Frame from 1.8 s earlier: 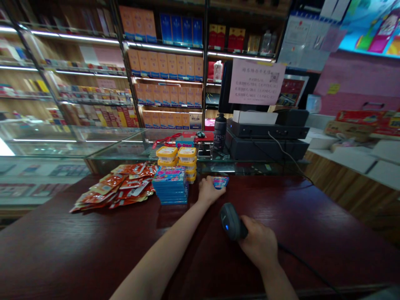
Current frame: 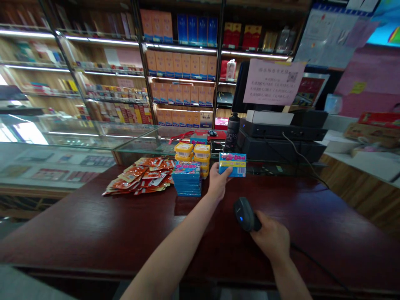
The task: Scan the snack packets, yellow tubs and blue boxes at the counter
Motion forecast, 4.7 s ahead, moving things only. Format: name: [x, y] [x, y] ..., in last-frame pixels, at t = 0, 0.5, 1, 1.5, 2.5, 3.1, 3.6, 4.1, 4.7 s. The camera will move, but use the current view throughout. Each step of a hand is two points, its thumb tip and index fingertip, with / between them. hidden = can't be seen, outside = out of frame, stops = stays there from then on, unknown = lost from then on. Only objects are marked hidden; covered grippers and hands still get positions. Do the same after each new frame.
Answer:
black handheld barcode scanner: [246, 215] [242, 218] [241, 219] [242, 218] [242, 219] [242, 215] [253, 205] [262, 210] [252, 191]
flat blue box with pink print: [233, 165] [191, 143] [186, 167] [188, 165] [185, 166] [207, 160] [222, 172] stops
left hand: [232, 167]/[226, 165] [185, 151]/[189, 144] [188, 182]/[191, 168] [190, 173]/[193, 168] [189, 182]/[194, 169] [194, 167]/[199, 163] [219, 175]/[214, 178] [216, 178]/[213, 178] [218, 180]/[216, 180]
right hand: [253, 223]/[252, 218] [253, 226]/[248, 218] [253, 227]/[248, 220] [254, 227]/[248, 218] [254, 227]/[248, 219] [252, 224]/[248, 217] [257, 216]/[255, 209] [261, 220]/[258, 211] [254, 201]/[257, 196]

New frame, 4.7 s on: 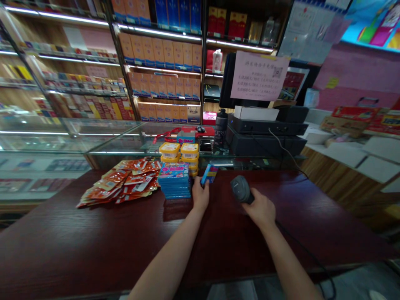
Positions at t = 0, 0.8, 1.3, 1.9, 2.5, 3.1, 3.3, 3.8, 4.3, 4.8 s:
black handheld barcode scanner: [242, 190] [243, 196] [240, 198] [228, 209] [232, 207] [237, 202] [236, 202] [239, 204] [240, 201] [242, 197]
flat blue box with pink print: [209, 174] [221, 182] [229, 172] [232, 175] stops
flat blue box with pink print: [173, 171] [173, 171] [173, 171] [173, 171] [174, 175] [218, 174] [212, 172] [210, 172] [211, 169] [231, 172]
left hand: [208, 181]/[206, 181] [215, 189]/[214, 184] [221, 179]/[223, 175] [185, 184]/[193, 173] [171, 177]/[175, 175] [218, 180]/[211, 181] [213, 177]/[207, 176] [211, 178]/[206, 176] [210, 177]/[206, 174] [227, 178]/[229, 178]
right hand: [244, 200]/[247, 194] [248, 204]/[248, 198] [246, 206]/[245, 199] [239, 215]/[233, 206] [241, 214]/[237, 205] [242, 210]/[240, 201] [243, 210]/[241, 203] [244, 210]/[244, 204] [245, 209]/[245, 202] [250, 205]/[247, 195]

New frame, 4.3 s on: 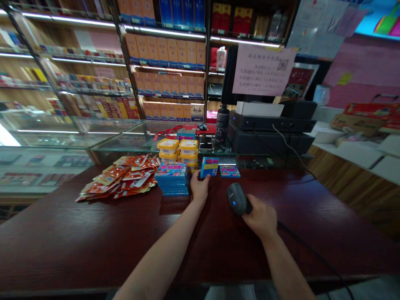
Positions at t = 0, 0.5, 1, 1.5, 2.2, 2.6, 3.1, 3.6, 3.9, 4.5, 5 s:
flat blue box with pink print: [209, 167] [231, 170] stops
flat blue box with pink print: [171, 169] [171, 169] [171, 169] [171, 169] [171, 169] [175, 174] [203, 174] [207, 172] [206, 172] [206, 172] [211, 166]
left hand: [209, 174]/[205, 171] [226, 176]/[229, 176] [224, 175]/[223, 173] [224, 175]/[223, 172] [187, 188]/[187, 171] [178, 187]/[187, 178] [196, 179]/[196, 176] [206, 173]/[200, 174] [204, 174]/[199, 175] [206, 174]/[200, 175] [211, 171]/[205, 168]

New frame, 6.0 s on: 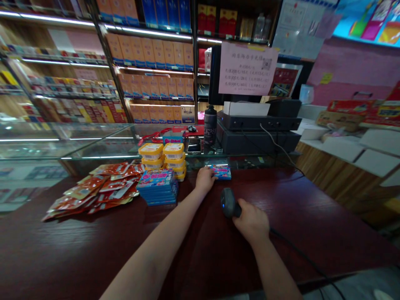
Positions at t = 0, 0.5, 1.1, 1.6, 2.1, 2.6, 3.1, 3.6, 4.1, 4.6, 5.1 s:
black handheld barcode scanner: [230, 203] [230, 204] [225, 209] [226, 209] [226, 207] [229, 206] [227, 212] [227, 210] [227, 206] stops
flat blue box with pink print: [156, 178] [156, 178] [156, 178] [163, 184] [181, 179] [194, 178] [193, 178] [193, 178] [199, 172] [222, 166] [218, 167]
left hand: [217, 178]/[215, 175] [216, 177]/[216, 173] [173, 195]/[177, 182] [156, 200]/[166, 189] [175, 183]/[173, 181] [194, 181]/[187, 180] [193, 182]/[187, 180] [193, 181]/[188, 180] [200, 177]/[192, 173] [220, 173]/[223, 173] [214, 175]/[213, 172]
right hand: [238, 213]/[238, 210] [239, 213]/[238, 210] [234, 218]/[232, 212] stops

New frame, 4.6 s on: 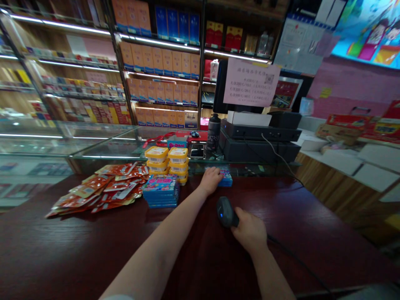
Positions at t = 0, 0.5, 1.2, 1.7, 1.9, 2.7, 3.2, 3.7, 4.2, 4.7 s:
flat blue box with pink print: [161, 183] [161, 183] [161, 183] [161, 183] [165, 188] [198, 178] [196, 183] [196, 182] [198, 180] [221, 171]
left hand: [222, 179]/[225, 179] [216, 181]/[215, 178] [197, 192]/[203, 185] [170, 202]/[175, 187] [165, 206]/[174, 193] [200, 186]/[195, 182] [196, 188]/[192, 184] [196, 188]/[192, 184] [199, 187]/[194, 184] [219, 175]/[222, 173]

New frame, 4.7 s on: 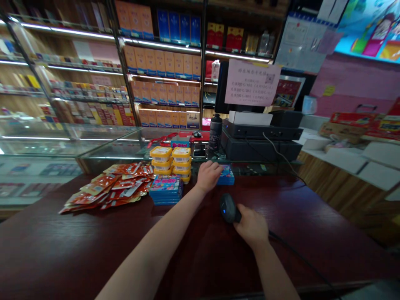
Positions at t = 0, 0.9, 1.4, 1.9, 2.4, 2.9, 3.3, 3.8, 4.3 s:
flat blue box with pink print: [165, 184] [165, 184] [165, 184] [165, 184] [176, 189] [200, 178] stops
left hand: [221, 174]/[224, 172] [217, 176]/[219, 176] [202, 197]/[207, 193] [178, 200]/[177, 186] [168, 198]/[176, 191] [203, 185]/[198, 183] [199, 187]/[195, 182] stops

